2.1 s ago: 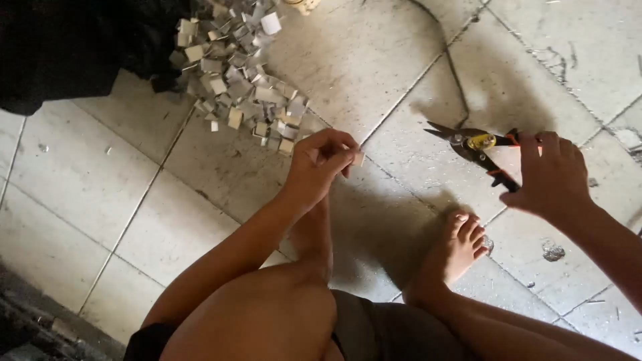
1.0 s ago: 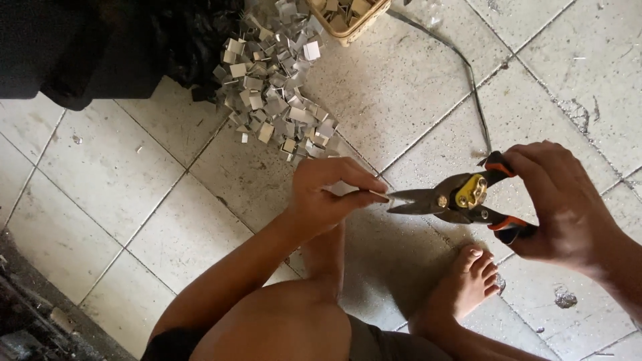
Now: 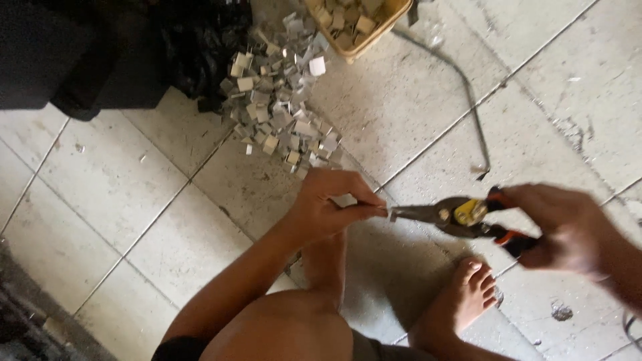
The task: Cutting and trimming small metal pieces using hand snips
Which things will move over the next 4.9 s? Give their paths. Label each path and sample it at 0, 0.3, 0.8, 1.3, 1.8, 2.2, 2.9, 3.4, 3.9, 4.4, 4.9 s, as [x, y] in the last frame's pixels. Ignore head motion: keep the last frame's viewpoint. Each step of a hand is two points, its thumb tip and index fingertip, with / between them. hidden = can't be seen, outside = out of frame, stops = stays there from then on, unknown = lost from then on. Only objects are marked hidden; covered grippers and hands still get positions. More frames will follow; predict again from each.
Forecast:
tin snips with orange and black handles: [467, 216] [463, 213] [465, 200] [488, 204] [481, 213] [490, 215] [483, 209] [477, 204] [477, 200] [512, 190] [486, 215]
small square metal piece: [388, 213] [390, 213] [395, 197] [394, 201] [398, 215] [401, 226] [398, 227] [393, 221] [389, 218] [386, 216] [398, 229]
left hand: [382, 217]/[380, 208] [382, 214]/[378, 209] [388, 201]/[387, 192] [387, 208]/[380, 201] [389, 222]/[384, 213] [388, 225]/[386, 216] [389, 234]/[387, 224] [385, 227]/[377, 221] [382, 224]/[375, 218] [380, 222]/[374, 217] [390, 231]/[384, 229]
right hand: [511, 235]/[495, 198] [503, 239]/[486, 197] [497, 223]/[483, 190] [502, 228]/[499, 176] [503, 235]/[505, 177] [514, 219]/[521, 183] [512, 202]/[511, 175] [507, 198]/[510, 168] [507, 187]/[509, 171] [548, 214]/[541, 173] [505, 215]/[515, 173]

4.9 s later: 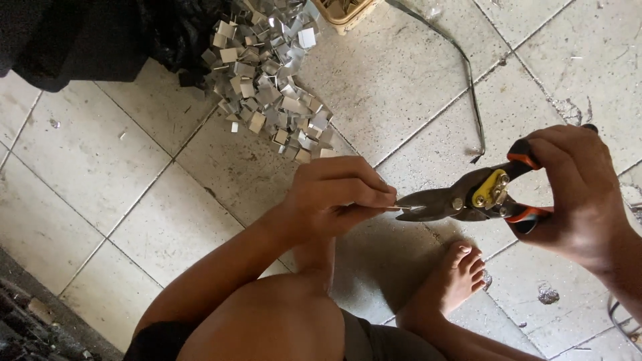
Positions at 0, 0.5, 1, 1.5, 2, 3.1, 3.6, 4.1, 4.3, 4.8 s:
tin snips with orange and black handles: [485, 195] [495, 183] [493, 182] [493, 182] [491, 186] [484, 176] [477, 175] [473, 175] [471, 174] [457, 175]
small square metal piece: hidden hidden hidden hidden hidden [371, 143] [393, 147] [394, 147] [394, 154] [385, 166]
left hand: [391, 210]/[385, 207] [390, 206]/[370, 212] [390, 206]/[360, 230] [386, 204]/[356, 224] outside [369, 155]/[370, 142] [383, 158]/[393, 140] [392, 158]/[401, 140] [388, 165]/[393, 137] [367, 169]/[378, 163]
right hand: [504, 195]/[520, 151] [514, 180]/[529, 154] [505, 217]/[520, 181] [503, 219]/[522, 183] [506, 223]/[524, 184] [487, 221]/[503, 168] [484, 222]/[498, 165] [483, 220]/[493, 160] [480, 221]/[490, 158] [479, 211]/[484, 153]

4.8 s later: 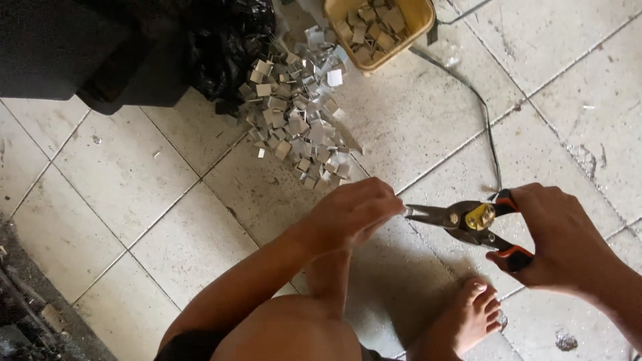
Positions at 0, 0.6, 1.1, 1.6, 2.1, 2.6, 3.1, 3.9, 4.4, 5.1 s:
tin snips with orange and black handles: [475, 222] [471, 204] [485, 191] [485, 206] [481, 217] [491, 269] [443, 284] [464, 233] [488, 210] [464, 247]
small square metal piece: [407, 211] [400, 192] [394, 193] [375, 194] [369, 220] [363, 100] hidden hidden hidden hidden
small square metal piece: hidden hidden hidden hidden hidden hidden hidden [394, 236] [377, 182] hidden
left hand: [389, 211]/[401, 208] [387, 198]/[388, 192] [387, 195]/[384, 197] [375, 203]/[356, 213] [367, 221]/[336, 240] [359, 106]/[355, 100] [362, 174]/[362, 171] [390, 239]/[394, 232] [373, 182]/[374, 186] [340, 175]/[338, 178]
right hand: [498, 259]/[502, 203] [497, 228]/[499, 168] [518, 187]/[530, 166] [515, 238]/[516, 168] [508, 228]/[524, 191] [519, 302]/[516, 262] [468, 312]/[456, 270] [490, 253]/[496, 210] [515, 239]/[519, 205] [500, 284]/[498, 246]

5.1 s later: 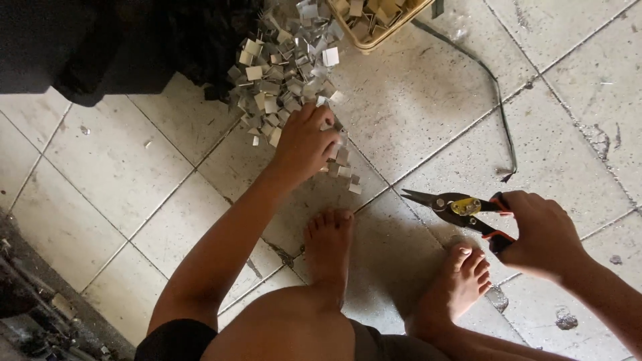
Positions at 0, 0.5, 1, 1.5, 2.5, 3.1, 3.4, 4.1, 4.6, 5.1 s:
tin snips with orange and black handles: [463, 210] [468, 202] [471, 204] [465, 205] [467, 217] [471, 212] [479, 198] [490, 209] [482, 201] [476, 208]
small square metal piece: hidden [362, 151] [377, 165] [378, 182] [399, 211] [402, 218] [399, 207] hidden hidden hidden
left hand: [333, 140]/[331, 143] [365, 162]/[373, 135] [373, 175]/[385, 154] [374, 177]/[381, 183] [401, 210]/[400, 205] [400, 213]/[397, 210] [400, 206]/[397, 201] [339, 145]/[342, 131] [336, 145]/[336, 143] [348, 130]/[350, 122]
right hand: [501, 244]/[498, 206] [500, 240]/[505, 200] [496, 246]/[499, 200] [483, 242]/[490, 189] [485, 218]/[497, 197] [493, 219]/[506, 176] [516, 200]/[526, 175] [526, 238]/[531, 195] [522, 234]/[523, 185] [516, 240]/[518, 190]

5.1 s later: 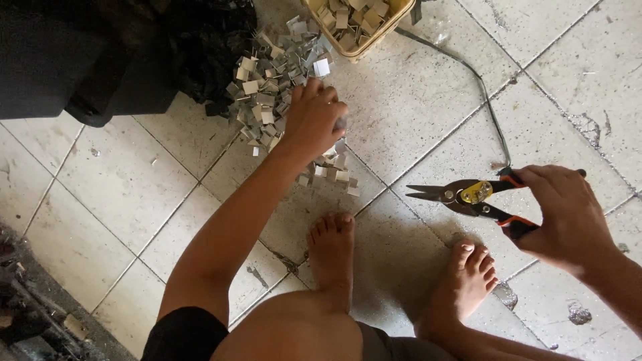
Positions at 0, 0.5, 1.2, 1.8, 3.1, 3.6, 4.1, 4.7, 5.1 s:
tin snips with orange and black handles: [472, 197] [471, 196] [457, 205] [464, 200] [473, 228] [459, 229] [460, 224] [457, 222] [462, 205]
small square metal piece: hidden [370, 180] [380, 213] [385, 211] hidden hidden hidden hidden hidden
left hand: [339, 127]/[340, 119] [369, 177]/[365, 174] [379, 216]/[370, 208] [382, 213]/[369, 208] [331, 111]/[332, 114] [347, 149]/[346, 144] [353, 140]/[354, 140] [357, 142]/[357, 137] [366, 178]/[371, 163]
right hand: [515, 227]/[513, 175] [487, 220]/[503, 169] [487, 217]/[500, 174] [500, 204]/[512, 159] [502, 267]/[510, 224] [485, 269]/[493, 227] [489, 264]/[497, 220] [487, 262]/[494, 215] [483, 249]/[495, 192]

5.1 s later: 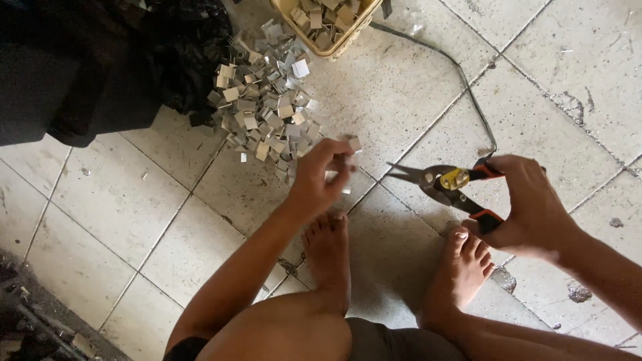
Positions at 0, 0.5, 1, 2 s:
tin snips with orange and black handles: [450, 183] [443, 194] [456, 171] [456, 173]
small square metal piece: [354, 144] [357, 151] [365, 158] [377, 171]
left hand: [352, 165]/[354, 149] [369, 200]/[366, 172] [350, 165]/[347, 152] [372, 171]/[375, 163]
right hand: [474, 225]/[481, 167] [477, 201]/[480, 167] [494, 178]/[503, 144] [496, 205]/[491, 152]

